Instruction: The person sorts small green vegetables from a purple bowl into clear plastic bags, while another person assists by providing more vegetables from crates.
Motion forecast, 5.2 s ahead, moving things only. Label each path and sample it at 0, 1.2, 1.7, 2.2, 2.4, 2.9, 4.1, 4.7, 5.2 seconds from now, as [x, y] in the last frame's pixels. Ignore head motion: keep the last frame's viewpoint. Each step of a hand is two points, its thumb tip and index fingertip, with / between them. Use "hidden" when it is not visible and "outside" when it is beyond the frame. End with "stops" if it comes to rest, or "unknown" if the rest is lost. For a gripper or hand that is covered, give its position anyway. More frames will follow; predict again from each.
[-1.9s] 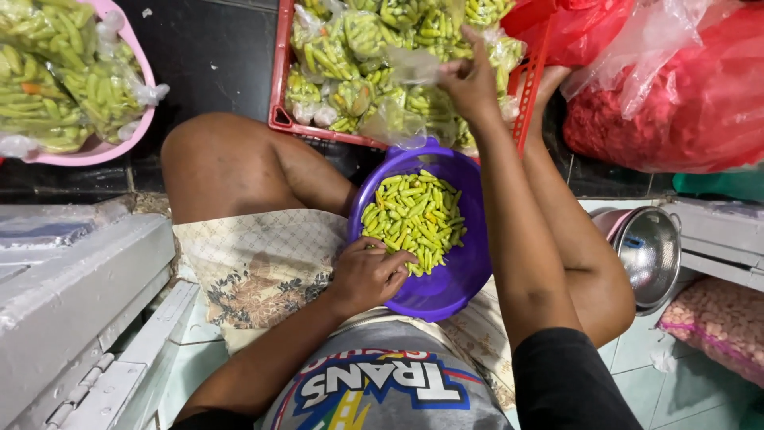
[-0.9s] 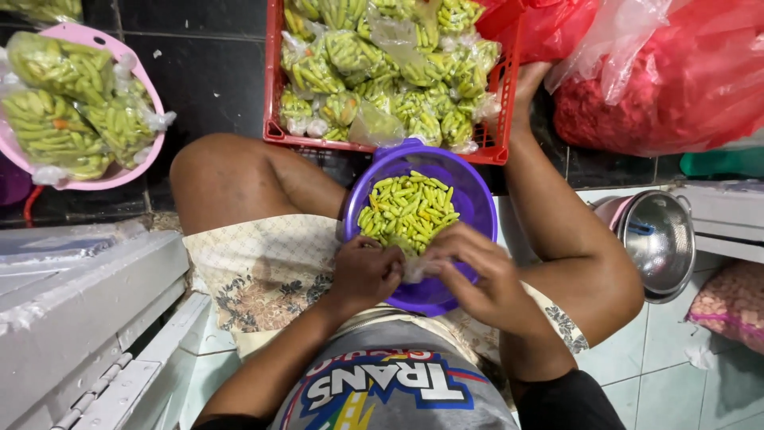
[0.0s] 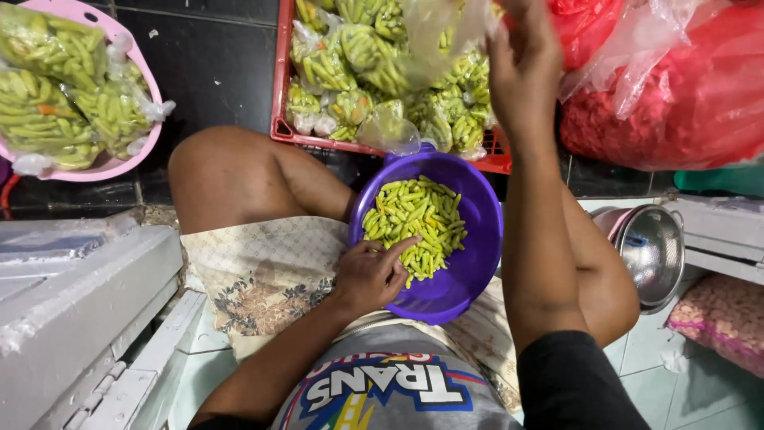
small bag of green chilies: [420, 54] [436, 33] [436, 33] [436, 33] [436, 33] [436, 33] hidden hidden hidden
small bag of green chilies: hidden [493, 171] [409, 240] [427, 263] [423, 277] [465, 124] hidden hidden hidden
small bag of green chilies: hidden hidden hidden hidden hidden hidden [398, 107] [412, 272] [412, 267]
left hand: [399, 263]/[414, 234] [397, 262]/[412, 261] [403, 272]/[399, 252] [404, 272]/[400, 267] [403, 271]/[401, 268] [394, 267]/[398, 261] [389, 268]/[387, 268] [388, 274]/[399, 244] [387, 267]/[400, 244]
right hand: [493, 41]/[501, 2] [494, 184]/[504, 166] [405, 281]/[398, 252] [412, 344]/[410, 331] [461, 339]/[461, 335] [672, 126]/[680, 95] [394, 132]/[405, 88] [434, 270]/[425, 231] [421, 257]/[421, 248]

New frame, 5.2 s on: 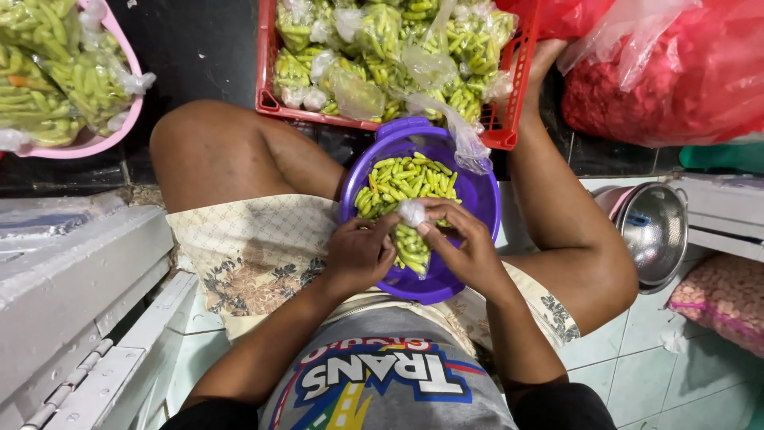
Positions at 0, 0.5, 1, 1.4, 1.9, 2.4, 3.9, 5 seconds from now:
small bag of green chilies: [411, 241] [405, 233] [418, 291] [432, 274] [407, 257] [401, 247] [399, 242] [400, 240]
left hand: [386, 243]/[399, 219] [390, 250]/[411, 229] [399, 251]/[400, 245] [389, 248]/[400, 235] [389, 251]/[413, 233] [394, 252]/[399, 253] [392, 250]/[390, 255] [396, 249]/[389, 259]
right hand: [420, 229]/[420, 220] [415, 257]/[421, 254] [501, 335]/[510, 340] [442, 294]/[466, 307] [428, 263]/[446, 281] [460, 242]/[465, 273] [439, 242]/[433, 237] [431, 256]/[429, 248]

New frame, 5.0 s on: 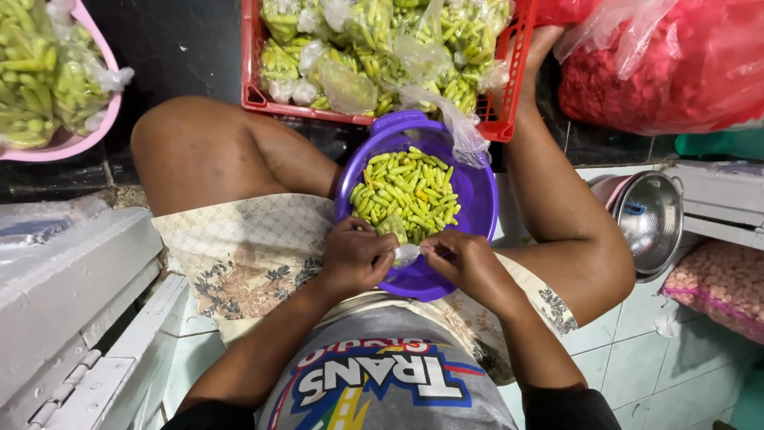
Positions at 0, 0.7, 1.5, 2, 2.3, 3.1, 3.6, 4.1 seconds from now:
small bag of green chilies: [396, 239] [399, 234] [394, 241] [461, 180] [417, 69] hidden hidden hidden
small bag of green chilies: hidden hidden hidden hidden hidden [398, 14] [407, 242] [385, 232]
left hand: [392, 248]/[385, 258] [392, 245]/[383, 259] [388, 249]/[395, 253] [374, 242]/[384, 199] [373, 241]/[390, 214] [374, 243]/[383, 200] [384, 248]/[402, 214] [389, 241]/[391, 213]
right hand: [428, 255]/[426, 246] [463, 228]/[479, 208] [436, 278]/[438, 269] [684, 199]/[697, 242] outside [488, 75]/[490, 79] [419, 242]/[428, 241] [564, 240]/[539, 225]

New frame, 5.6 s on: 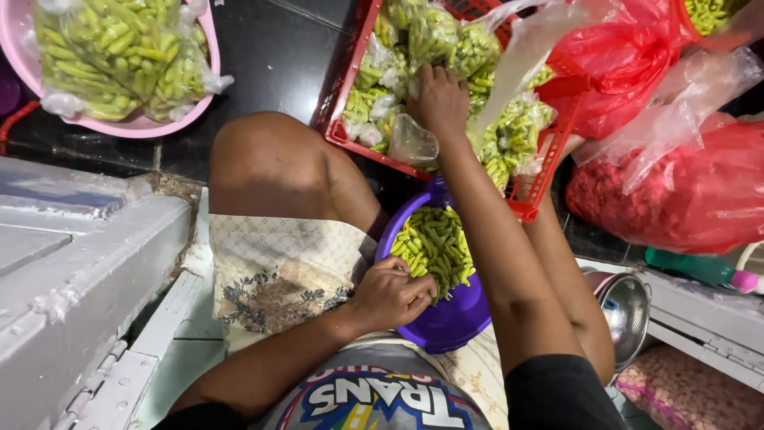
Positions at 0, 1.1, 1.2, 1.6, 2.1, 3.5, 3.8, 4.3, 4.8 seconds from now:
small bag of green chilies: [420, 86] [456, 268] [455, 271] [437, 293] [436, 274] hidden hidden hidden hidden
small bag of green chilies: hidden hidden hidden hidden hidden [380, 65] [397, 69] [432, 295] [438, 309]
left hand: [424, 287]/[430, 292] [421, 286]/[427, 288] [422, 287]/[431, 288] [420, 291]/[433, 278] [413, 289]/[428, 273] [424, 286]/[431, 286] [423, 285]/[437, 278] [415, 287]/[431, 264] [425, 290]/[425, 286]
right hand: [416, 93]/[427, 73] [479, 314]/[475, 293] [470, 325]/[472, 297] [447, 306]/[447, 284] [543, 322]/[570, 272] [380, 64]/[391, 54] [440, 89]/[445, 83] [445, 290]/[446, 283] [498, 312]/[502, 305]

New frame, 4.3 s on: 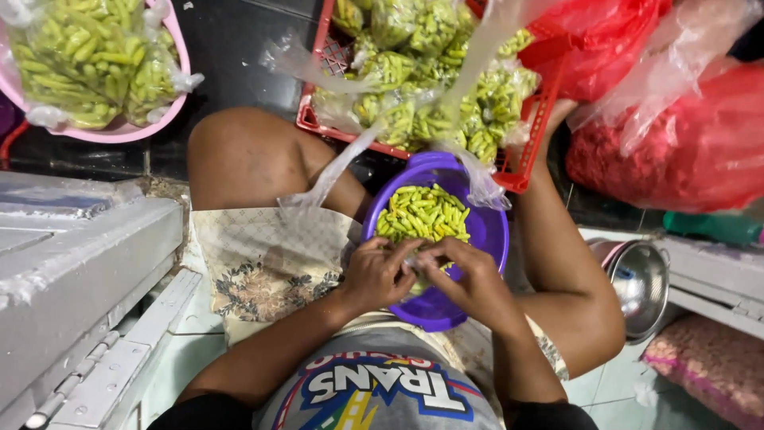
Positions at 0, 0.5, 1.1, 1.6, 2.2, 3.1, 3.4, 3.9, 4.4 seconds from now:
small bag of green chilies: [418, 272] [424, 285] [458, 110] [424, 53] hidden hidden hidden hidden hidden
small bag of green chilies: hidden hidden hidden hidden [365, 45] [454, 246] [427, 264] [416, 270] [414, 276]
left hand: [404, 266]/[418, 242] [416, 269]/[416, 265] [408, 263]/[422, 237] [410, 263]/[417, 262] [407, 262]/[412, 260] [409, 260]/[414, 264] [413, 259]/[408, 258] [410, 260]/[409, 258] [403, 263]/[411, 253]
right hand: [426, 265]/[427, 258] [477, 282]/[479, 275] [637, 124]/[651, 99] [392, 80]/[408, 45] [365, 56]/[367, 51] [466, 252]/[465, 236] [418, 285]/[428, 245] [434, 274]/[432, 264] [434, 282]/[430, 278]

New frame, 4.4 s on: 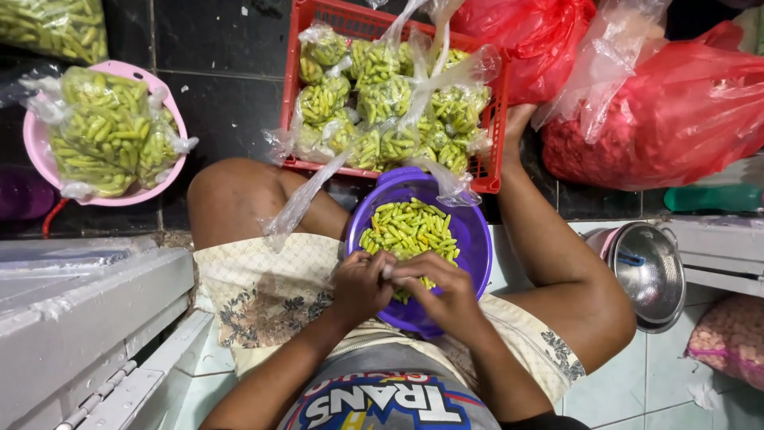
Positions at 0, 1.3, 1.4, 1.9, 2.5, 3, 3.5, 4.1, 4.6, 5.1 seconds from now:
small bag of green chilies: [398, 284] [441, 303] [459, 306] [400, 221] [355, 61] [366, 58] stops
small bag of green chilies: [322, 100] [322, 100] [322, 100] [322, 100] [322, 100] [305, 103] [313, 92] hidden hidden hidden
small bag of green chilies: [323, 47] [323, 47] [323, 47] [323, 47] [323, 47] [323, 47] [323, 47] [312, 50] [321, 70] [404, 276]
left hand: [387, 276]/[391, 263] [384, 271]/[385, 268] [383, 267]/[384, 271] [386, 268]/[385, 274] [386, 272]/[388, 271] [384, 272]/[382, 273] [384, 270]/[378, 276] [380, 271]/[380, 268] [377, 270]/[377, 266] [382, 273]/[383, 263]
right hand: [404, 280]/[398, 275] [443, 326]/[436, 288] [456, 330]/[449, 291] [402, 226]/[412, 187] [352, 60]/[369, 41] [307, 91]/[299, 69] [323, 81]/[317, 79] [316, 60]/[296, 28] [331, 73]/[342, 69] [415, 269]/[413, 264]

